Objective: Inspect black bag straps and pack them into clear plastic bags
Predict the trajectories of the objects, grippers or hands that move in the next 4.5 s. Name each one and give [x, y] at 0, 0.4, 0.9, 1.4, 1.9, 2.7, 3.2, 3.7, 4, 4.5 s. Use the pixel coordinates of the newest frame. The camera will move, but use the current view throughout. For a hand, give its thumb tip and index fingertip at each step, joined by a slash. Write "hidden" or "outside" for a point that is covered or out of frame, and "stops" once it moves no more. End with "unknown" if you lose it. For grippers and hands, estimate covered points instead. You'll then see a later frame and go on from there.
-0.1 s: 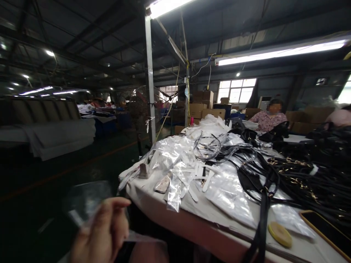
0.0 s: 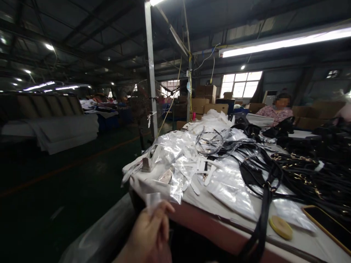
long clear plastic bag: [155, 203] [212, 239] [213, 231] [222, 244] [218, 259] outside [218, 262] [220, 260] [224, 255] [224, 257]
left hand: [164, 202]/[169, 212] [217, 250]/outside [215, 250]/outside outside outside outside outside outside outside outside
right hand: [200, 239]/[198, 237] [217, 256]/[216, 222] [227, 227]/[221, 233] [224, 231]/[223, 232] [222, 248]/[220, 251] [221, 258]/outside [220, 256]/outside [222, 255]/outside outside/[220, 245] [215, 258]/outside

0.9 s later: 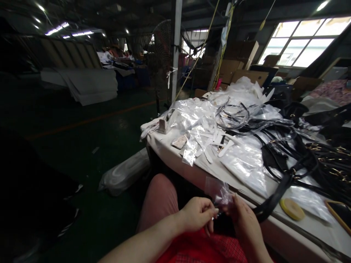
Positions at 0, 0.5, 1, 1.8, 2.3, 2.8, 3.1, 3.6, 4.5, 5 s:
black strap with metal clasps: [282, 187] [282, 187] [282, 187] [282, 187] [282, 187] [282, 187] [282, 187] [282, 187] [280, 189] [292, 203]
long clear plastic bag: [219, 194] [226, 205] [222, 216] [222, 220] [221, 218] [222, 216] [227, 214] [227, 215] [226, 222] [228, 220]
left hand: [220, 209]/[215, 218] [210, 232]/[215, 235] [220, 221]/[222, 225] [218, 226]/[222, 230] [220, 225]/[220, 228] [220, 224]/[219, 227] [221, 220]/[221, 223] [225, 230]/[220, 232] [226, 230]/[220, 228] unknown
right hand: [235, 196]/[226, 198] [232, 198]/[229, 197] [229, 211]/[225, 211] [226, 217]/[231, 226] [225, 215]/[227, 225] [227, 214]/[227, 221] [221, 227]/[226, 207] [219, 215]/[232, 226] [240, 213]/[238, 221] [296, 214]/[278, 214]

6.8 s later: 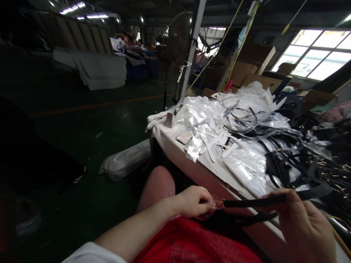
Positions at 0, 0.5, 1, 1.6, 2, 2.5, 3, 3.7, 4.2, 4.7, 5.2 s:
black strap with metal clasps: [277, 199] [280, 200] [265, 184] [265, 188] [276, 190] [260, 187] [303, 171] [262, 176] [251, 186] [284, 168] [278, 180]
long clear plastic bag: [213, 207] [220, 217] [220, 202] [213, 197] [213, 194] [220, 192] [226, 191] [222, 183] [220, 195] [264, 173] [254, 187]
left hand: [213, 210]/[212, 215] [221, 216]/[220, 225] [221, 194]/[218, 208] [210, 190]/[206, 199] [212, 186]/[208, 198] [221, 184]/[217, 198] [223, 182]/[218, 194] [222, 175]/[220, 189] [223, 182]/[221, 196] [270, 152]/[266, 169] [265, 174]/[254, 185]
right hand: [288, 192]/[274, 195] [285, 194]/[273, 195] [239, 194]/[230, 187] [274, 181]/[265, 176] [254, 186]/[246, 186] [253, 178]/[245, 176] [321, 158]/[321, 153] [236, 180]/[225, 174] [250, 176]/[247, 177] [344, 144]/[287, 147] [309, 157]/[274, 164]

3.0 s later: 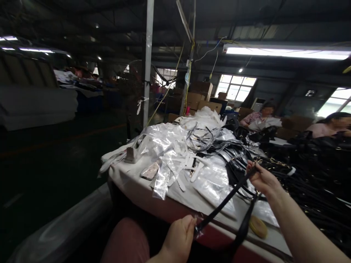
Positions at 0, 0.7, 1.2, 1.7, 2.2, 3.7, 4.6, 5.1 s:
black strap with metal clasps: [247, 178] [219, 197] [217, 210] [231, 189] [231, 201] [239, 205] [248, 193] [254, 203]
long clear plastic bag: [198, 226] [190, 220] [191, 238] [216, 197] [213, 215] [217, 226] [233, 215] [225, 244]
left hand: [193, 216]/[191, 234] [188, 211]/[190, 229] [191, 219]/[193, 237] [213, 176]/[217, 191] [216, 199]/[215, 211] [245, 244]/[231, 222] [238, 187]/[237, 213] [257, 238]/[236, 216]
right hand: [253, 162]/[251, 159] [201, 211]/[192, 206] [215, 197]/[214, 199] [244, 164]/[223, 168] [237, 173]/[221, 185] [239, 194]/[246, 218] [255, 167]/[239, 177] [272, 160]/[246, 163]

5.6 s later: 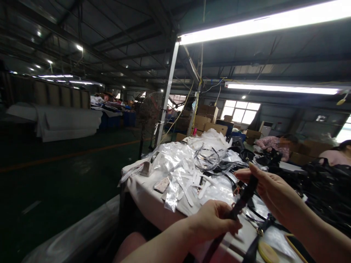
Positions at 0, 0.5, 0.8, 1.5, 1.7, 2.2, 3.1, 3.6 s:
black strap with metal clasps: [243, 199] [242, 198] [243, 200] [238, 198] [237, 197] [233, 198] [215, 203] [191, 209]
long clear plastic bag: [226, 226] [223, 226] [227, 230] [229, 215] [230, 215] [223, 224] [217, 220] [191, 221]
left hand: [248, 231]/[237, 228] [251, 221]/[246, 212] [250, 216]/[248, 219] [235, 185]/[240, 208] [234, 183]/[238, 207] [237, 171]/[241, 193] [213, 130]/[215, 145] [197, 152]/[200, 164]
right hand: [249, 164]/[236, 174] [248, 165]/[240, 172] [247, 166]/[240, 173] [242, 171]/[228, 170] [249, 162]/[234, 161] [254, 149]/[240, 152] [208, 224]/[201, 204] [201, 255]/[193, 232]

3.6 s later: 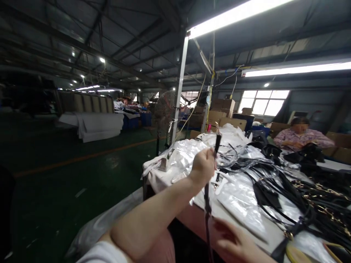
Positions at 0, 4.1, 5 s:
black strap with metal clasps: [207, 201] [231, 155] [231, 155]
long clear plastic bag: [208, 212] [231, 155] [231, 155]
right hand: [219, 244]/[210, 224] [231, 194]/[229, 195] [230, 195]/[231, 202]

